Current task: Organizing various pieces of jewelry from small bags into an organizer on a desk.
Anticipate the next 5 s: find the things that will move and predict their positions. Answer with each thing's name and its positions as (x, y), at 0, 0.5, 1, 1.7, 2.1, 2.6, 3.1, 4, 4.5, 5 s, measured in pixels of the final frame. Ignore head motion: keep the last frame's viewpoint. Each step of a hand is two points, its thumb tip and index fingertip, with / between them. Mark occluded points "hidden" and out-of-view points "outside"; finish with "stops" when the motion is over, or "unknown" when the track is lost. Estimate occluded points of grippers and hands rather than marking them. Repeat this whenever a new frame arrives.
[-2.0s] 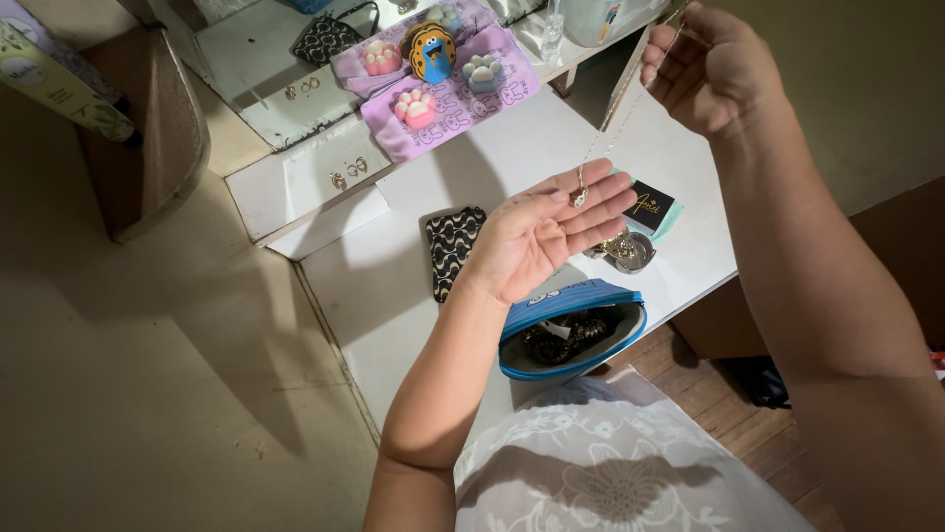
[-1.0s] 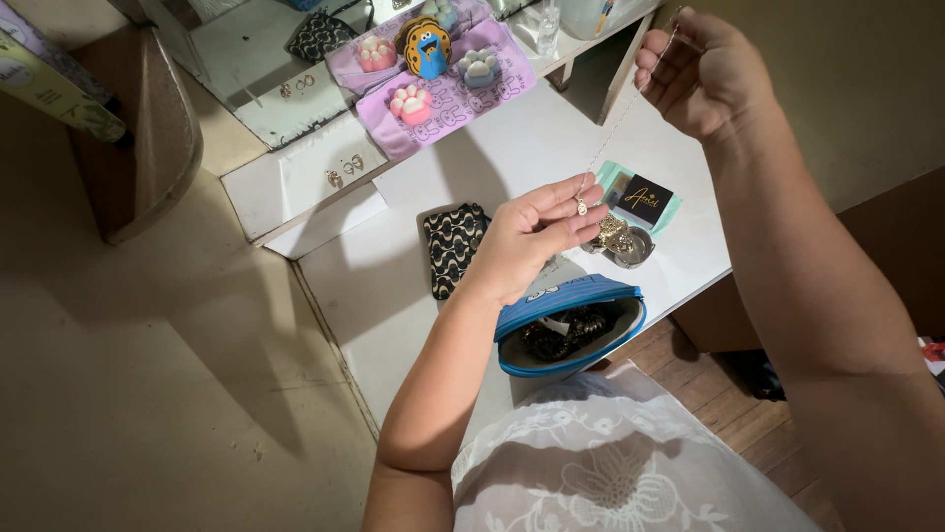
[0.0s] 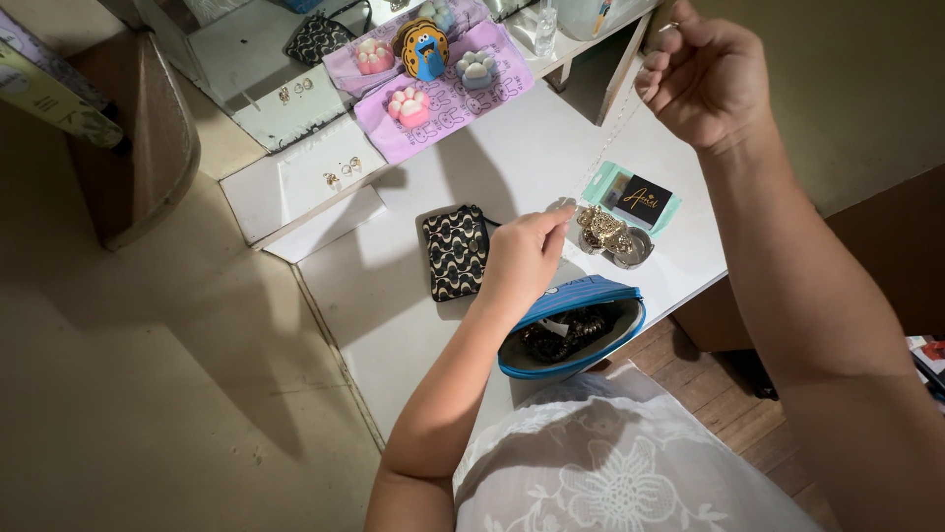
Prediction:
thin pendant necklace: (614, 130) (611, 133) (612, 146) (552, 194) (546, 201) (521, 227) (520, 253) (588, 195) (578, 181) (572, 195)
left hand: (564, 225)/(571, 210) (552, 230)/(558, 215) (553, 239)/(530, 216) (520, 248)/(533, 234) (506, 243)/(531, 234) (467, 212)/(530, 190) (461, 218)/(529, 194) (558, 216)/(564, 215) (548, 211)/(545, 204) (573, 266)/(569, 257)
right hand: (688, 20)/(679, 12) (647, 50)/(668, 34) (678, 37)/(670, 38) (579, 124)/(556, 110) (560, 141)/(541, 130) (525, 165)/(506, 150) (543, 177)/(518, 165) (625, 132)/(619, 127) (615, 135)/(611, 132) (610, 243)/(603, 195)

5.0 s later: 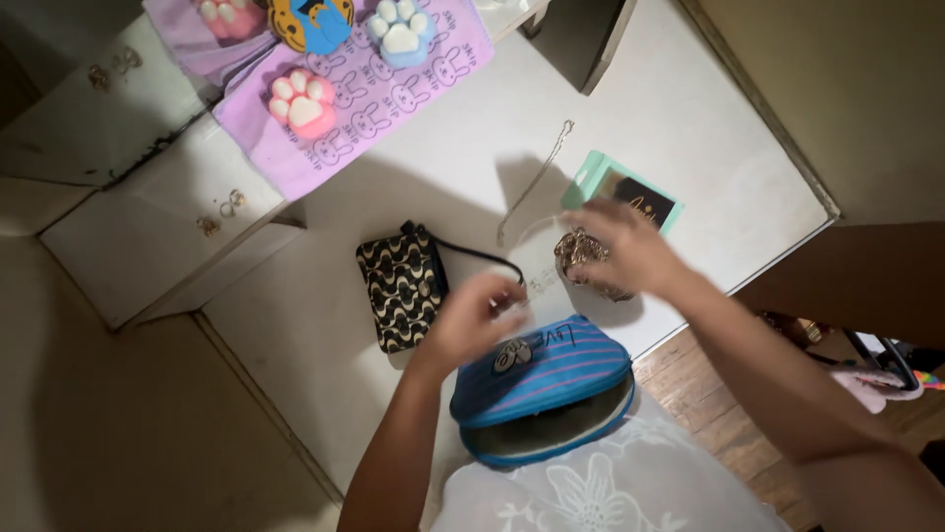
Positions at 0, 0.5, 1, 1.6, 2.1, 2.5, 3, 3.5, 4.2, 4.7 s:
blue zippered pouch: (542, 390) (542, 382) (526, 402) (532, 423) (527, 433) (519, 424) (524, 433) (518, 442) (531, 436) (543, 495)
bunch of gold jewelry: (582, 256) (581, 253) (504, 476) (502, 474) (494, 518) (494, 518) (494, 518) (494, 518) hidden hidden
chain necklace with colorful beads: hidden hidden hidden hidden hidden hidden hidden (535, 383) (602, 463) (567, 516)
left hand: (527, 321)/(523, 304) (477, 420)/(499, 410) (496, 447)/(483, 363) (486, 458)/(481, 376) (477, 455)/(486, 387) (477, 447)/(480, 376) (481, 448)/(482, 379) (487, 445)/(485, 384) (500, 422)/(491, 377) (556, 441)/(539, 405)
right hand: (572, 275)/(565, 217) (567, 253)/(576, 214) (543, 455)/(520, 402) (535, 492)/(490, 468) (519, 397)/(495, 376) (508, 347)/(509, 338) (510, 353)/(510, 342) (557, 385)/(557, 379) (666, 411)/(669, 417) (652, 450)/(651, 465)

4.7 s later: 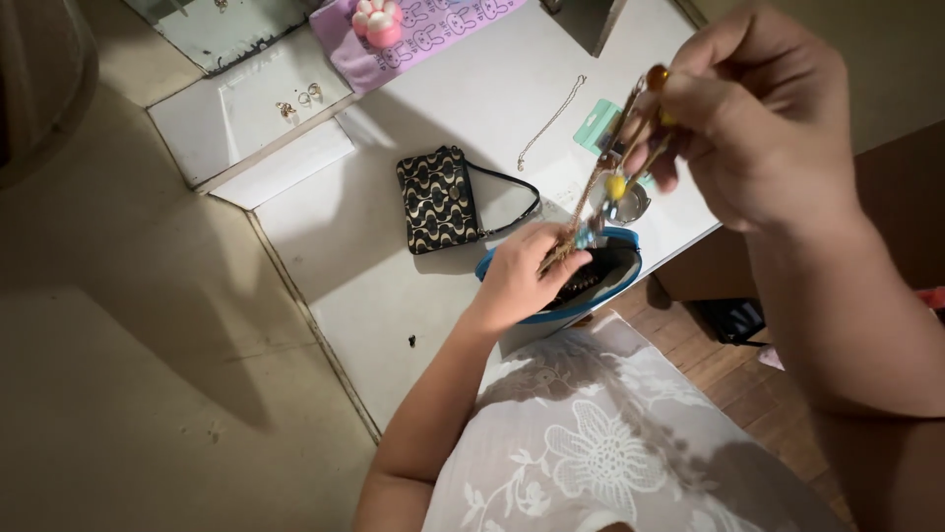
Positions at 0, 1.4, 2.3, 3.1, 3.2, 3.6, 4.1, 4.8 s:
chunky gold word necklace: (564, 248) (611, 196) (574, 205) (572, 214) (571, 213) (598, 232) (595, 223) (669, 105)
chain necklace with colorful beads: (614, 180) (605, 234) (601, 246) hidden hidden hidden hidden hidden
left hand: (587, 259)/(571, 238) (609, 197)/(601, 189) (621, 150)/(609, 159) (605, 174)/(611, 158) (596, 180)/(607, 161) (571, 235)/(597, 207) (575, 205)/(583, 195) (569, 226)/(585, 198)
right hand: (688, 76)/(688, 75) (622, 222)/(614, 200) (701, 166)/(690, 169) (609, 220)/(583, 197) (617, 187)/(604, 183) (636, 185)/(638, 195) (639, 189)/(640, 196) (719, 129)/(720, 126)

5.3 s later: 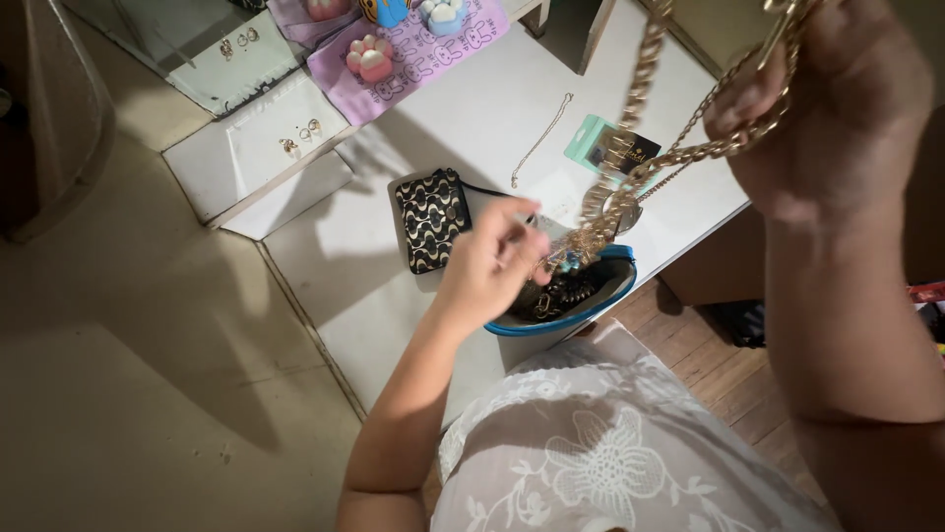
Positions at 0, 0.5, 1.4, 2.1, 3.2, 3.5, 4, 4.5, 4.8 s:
chunky gold word necklace: (694, 89) (678, 65) (638, 8) (545, 85) (551, 129) (545, 109) outside (636, 118) (585, 165)
chain necklace with colorful beads: (576, 254) (595, 238) (633, 205) (578, 222) (606, 238) (603, 248) (536, 280) (540, 273) (543, 269)
left hand: (545, 246)/(535, 211) (519, 144)/(560, 147) outside (502, 97)/(515, 8) (559, 111)/(553, 108) (541, 87)/(532, 90) outside (622, 166)/(655, 152) (587, 172)/(578, 126)

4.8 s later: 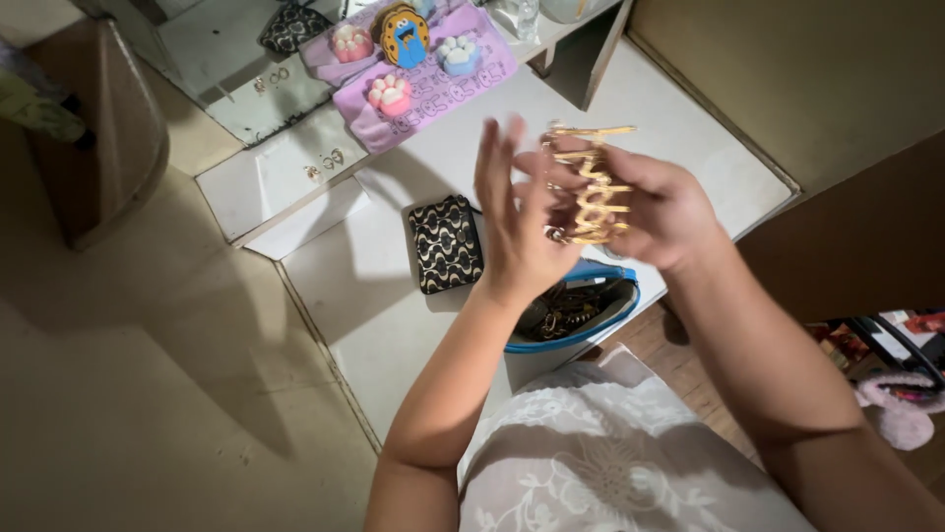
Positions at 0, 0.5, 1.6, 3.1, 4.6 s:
chunky gold word necklace: (591, 189) (558, 176) (542, 204) (544, 126) (517, 218)
left hand: (592, 195)/(580, 151) (538, 198)/(531, 169) (528, 169)/(549, 165) (449, 192)/(537, 174) (482, 198)/(528, 179)
right hand: (628, 143)/(566, 130) (579, 183)/(561, 172) (583, 167)/(557, 182) (597, 76)/(566, 93) (556, 184)/(539, 195)

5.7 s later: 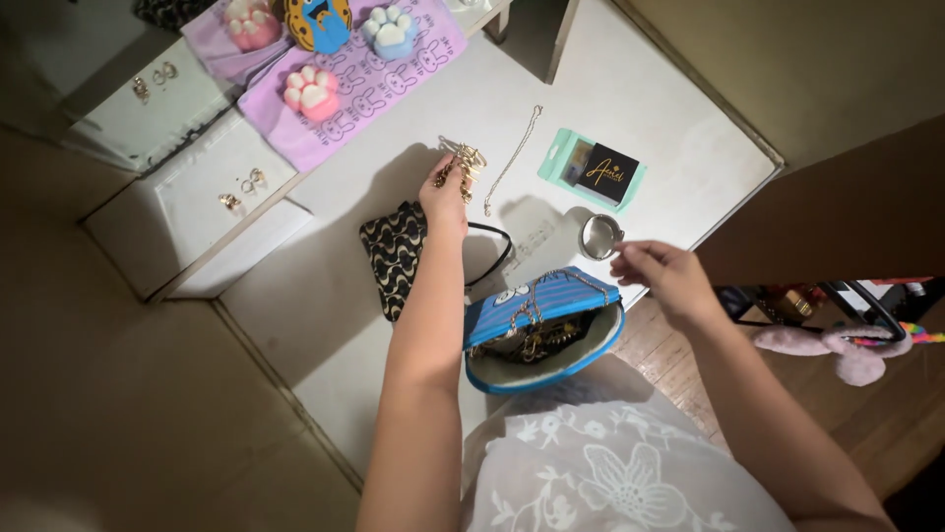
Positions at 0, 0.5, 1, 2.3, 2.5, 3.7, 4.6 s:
blue zippered pouch: (543, 330) (543, 330) (544, 340) (551, 343) (544, 352) (537, 342) (535, 328)
wide silver bangle: (600, 236) (600, 236) (595, 247) (644, 298) (658, 299) (555, 346) hidden
chunky gold word necklace: (464, 167) (469, 180) (463, 191) stops
chain necklace with colorful beads: (532, 303) (532, 303) (532, 303) (581, 317) (591, 320) hidden hidden
left hand: (458, 169)/(454, 157) (461, 179)/(447, 160) (517, 310)/(508, 291) (562, 321)/(546, 302) (578, 330)/(581, 315) (493, 441)/(449, 336) (586, 355)/(590, 320)
right hand: (631, 250)/(619, 249) (625, 243)/(613, 243) (576, 268)/(605, 217) (677, 299)/(641, 275) (694, 303)/(658, 279) (634, 308)/(622, 289) (637, 330)/(634, 322)

